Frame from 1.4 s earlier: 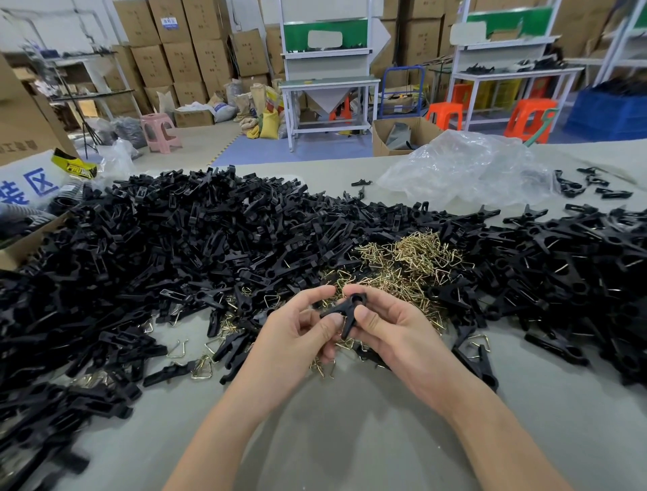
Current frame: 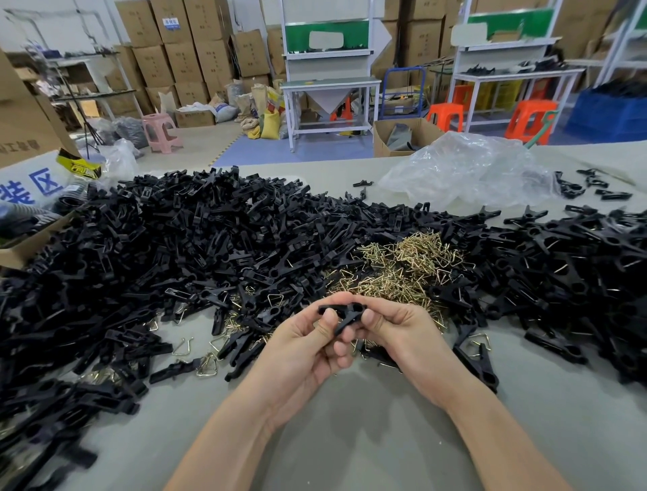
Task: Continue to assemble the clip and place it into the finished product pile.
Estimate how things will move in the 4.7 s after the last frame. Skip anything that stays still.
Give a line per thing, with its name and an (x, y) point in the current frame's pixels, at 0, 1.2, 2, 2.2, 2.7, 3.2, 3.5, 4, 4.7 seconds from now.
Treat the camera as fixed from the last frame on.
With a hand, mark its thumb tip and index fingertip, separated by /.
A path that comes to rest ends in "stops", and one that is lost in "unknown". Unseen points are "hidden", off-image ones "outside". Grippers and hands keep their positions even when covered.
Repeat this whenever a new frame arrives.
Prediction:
black plastic clip half: hidden hidden hidden hidden hidden hidden (349, 285) (394, 269) (376, 281)
black plastic clip half: hidden hidden hidden hidden (266, 223) (296, 257) (317, 282) (309, 280) (334, 282)
left hand: (339, 314)/(359, 299) (327, 311)/(335, 299) (337, 242)/(324, 210) (342, 245)/(326, 227) (280, 214)/(271, 234) (330, 263)/(350, 275) (306, 282)/(321, 268) (318, 285)/(312, 250) (329, 285)/(335, 275)
right hand: (359, 310)/(340, 294) (401, 265)/(396, 244) (376, 295)/(359, 279) (378, 295)/(361, 280) (376, 296)/(358, 281) (347, 291)/(340, 273) (354, 297)/(346, 276) (394, 279)/(381, 261) (369, 289)/(362, 271)

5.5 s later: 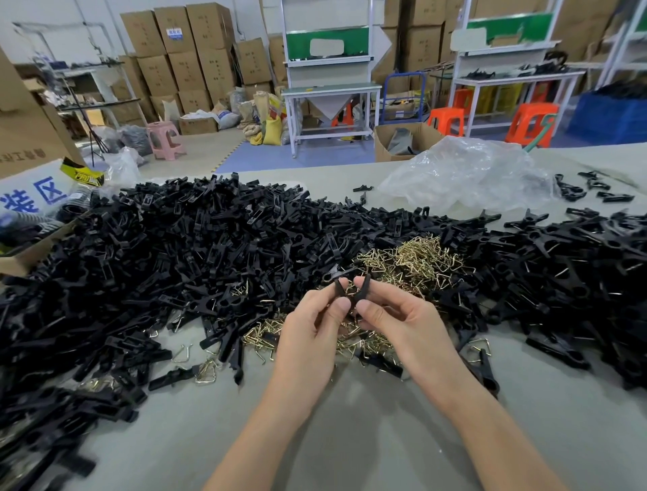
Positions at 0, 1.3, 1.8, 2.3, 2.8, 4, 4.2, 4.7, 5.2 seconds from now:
black plastic clip half: (362, 291) (383, 281) (375, 292) (362, 301) (355, 307) (355, 308) (356, 310) (362, 313) (353, 308)
black plastic clip half: (342, 292) (379, 278) (373, 287) (359, 295) (352, 301) (350, 304) (351, 306) (357, 310) (348, 306)
brass wire spring: hidden hidden hidden (324, 300) (338, 305) hidden hidden hidden hidden
left hand: (345, 297)/(359, 277) (340, 311)/(343, 313) (334, 309)/(341, 302) (312, 287)/(325, 284) (328, 294)/(336, 296) (343, 303)/(361, 289) (344, 303)/(356, 296) (347, 309)/(354, 304) (338, 299)/(351, 293)
right hand: (356, 304)/(352, 279) (374, 294)/(378, 266) (367, 301)/(367, 274) (357, 314)/(351, 282) (352, 320)/(349, 294) (366, 298)/(362, 289) (367, 304)/(371, 291) (376, 311)/(383, 297) (364, 309)/(360, 282)

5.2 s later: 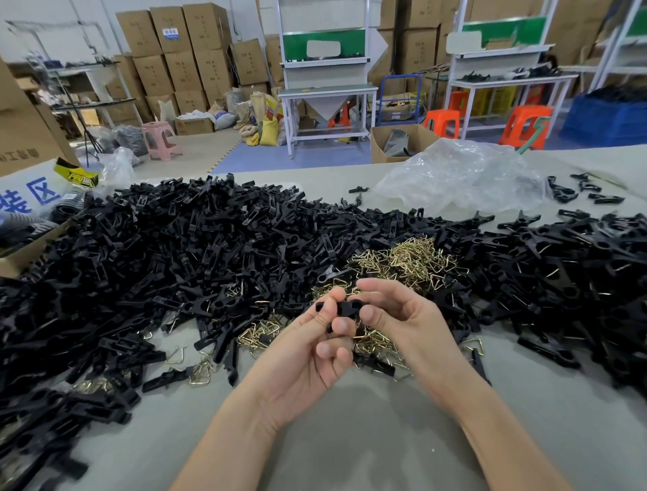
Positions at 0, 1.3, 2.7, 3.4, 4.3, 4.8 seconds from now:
black plastic clip half: hidden hidden (363, 281) (368, 294) (359, 303) (362, 299)
black plastic clip half: hidden hidden (319, 294) (326, 280) (344, 290) (353, 289)
left hand: (333, 300)/(346, 294) (315, 282)/(301, 257) (331, 300)/(319, 271) (321, 294)/(332, 271) (336, 300)/(341, 293) (355, 314)/(355, 291)
right hand: (359, 310)/(355, 283) (389, 284)/(375, 270) (369, 286)/(364, 278) (373, 290)/(361, 270) (351, 303)/(349, 272) (358, 302)/(353, 270)

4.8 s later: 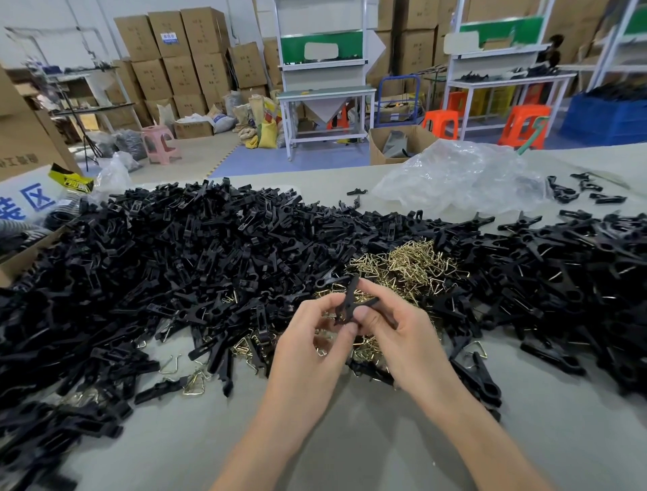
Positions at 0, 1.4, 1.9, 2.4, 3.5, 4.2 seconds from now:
black plastic clip half: (359, 306) (358, 304) (377, 286) (374, 284) (348, 310) (347, 311)
black plastic clip half: (350, 296) (348, 297) (374, 281) (372, 280) (346, 302) (345, 303)
left hand: (351, 322)/(351, 298) (349, 320)/(346, 300) (340, 320)/(337, 296) (336, 336)/(338, 330) (309, 305)/(317, 300) (322, 304)/(328, 309)
right hand: (355, 309)/(349, 276) (354, 306)/(353, 275) (361, 300)/(355, 288) (364, 302)/(360, 286) (345, 323)/(338, 293) (342, 321)/(345, 304)

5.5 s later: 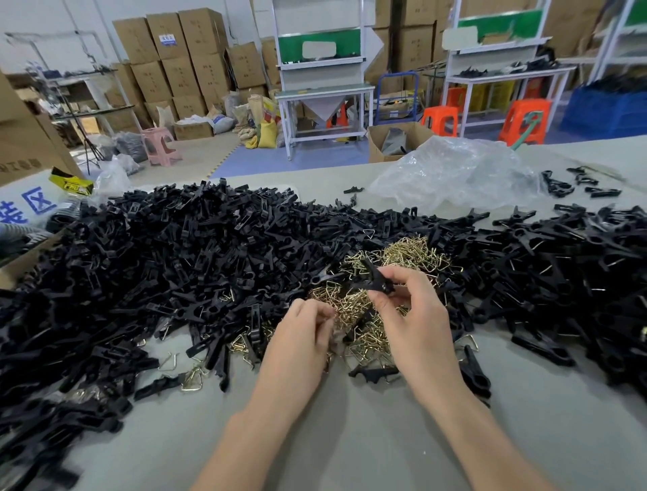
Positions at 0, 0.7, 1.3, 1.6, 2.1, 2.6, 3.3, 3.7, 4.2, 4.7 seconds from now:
black plastic clip half: (375, 283) (354, 297) (353, 301) (338, 312) (337, 314) (330, 314) (342, 310) (338, 297) (608, 142) hidden
black plastic clip half: (375, 275) (353, 289) (351, 293) (336, 303) (334, 306) (329, 307) (336, 307) (336, 294) (611, 137) hidden
left hand: (331, 317)/(333, 315) (309, 301)/(319, 287) (302, 305)/(312, 285) (315, 299)/(306, 281) (318, 305)/(316, 289) (319, 299)/(349, 302) (333, 307)/(342, 297) (318, 292)/(344, 293) (302, 306)/(315, 298) (289, 311)/(285, 292)
right hand: (369, 292)/(374, 274) (357, 306)/(355, 285) (355, 310)/(350, 288) (345, 320)/(337, 297) (340, 324)/(334, 300) (340, 321)/(346, 312) (354, 310)/(359, 285) (360, 295)/(356, 273) (556, 134)/(497, 156) (349, 316)/(340, 300)

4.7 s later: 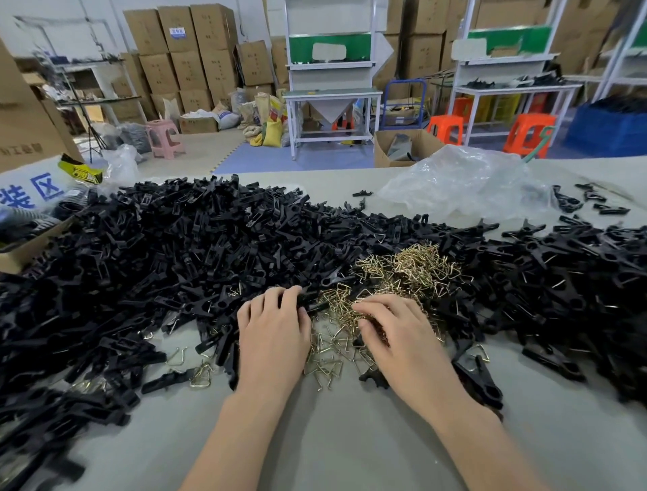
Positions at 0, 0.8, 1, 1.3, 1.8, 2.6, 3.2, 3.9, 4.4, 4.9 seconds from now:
black plastic clip half: hidden hidden hidden (336, 320) (352, 308) (367, 299) (360, 297) (361, 304) (368, 319) (392, 295)
black plastic clip half: hidden (261, 269) (300, 275) (333, 292) (323, 306) (350, 295) (341, 301) (354, 302) (363, 315) (390, 289)
left hand: (300, 312)/(296, 292) (259, 274)/(265, 271) (296, 280)/(322, 283) (332, 292)/(351, 290) (315, 291)/(327, 295) (341, 302)/(348, 294) (342, 308)/(349, 278) (347, 311)/(357, 283) (350, 312)/(366, 299) (350, 333)/(346, 327)
right hand: (362, 319)/(352, 304) (371, 318)/(355, 306) (354, 313)/(344, 295) (331, 332)/(331, 314) (357, 314)/(348, 305) (355, 316)/(363, 287) (351, 321)/(358, 280) (352, 321)/(357, 284) (365, 318)/(357, 294) (391, 297)/(394, 280)

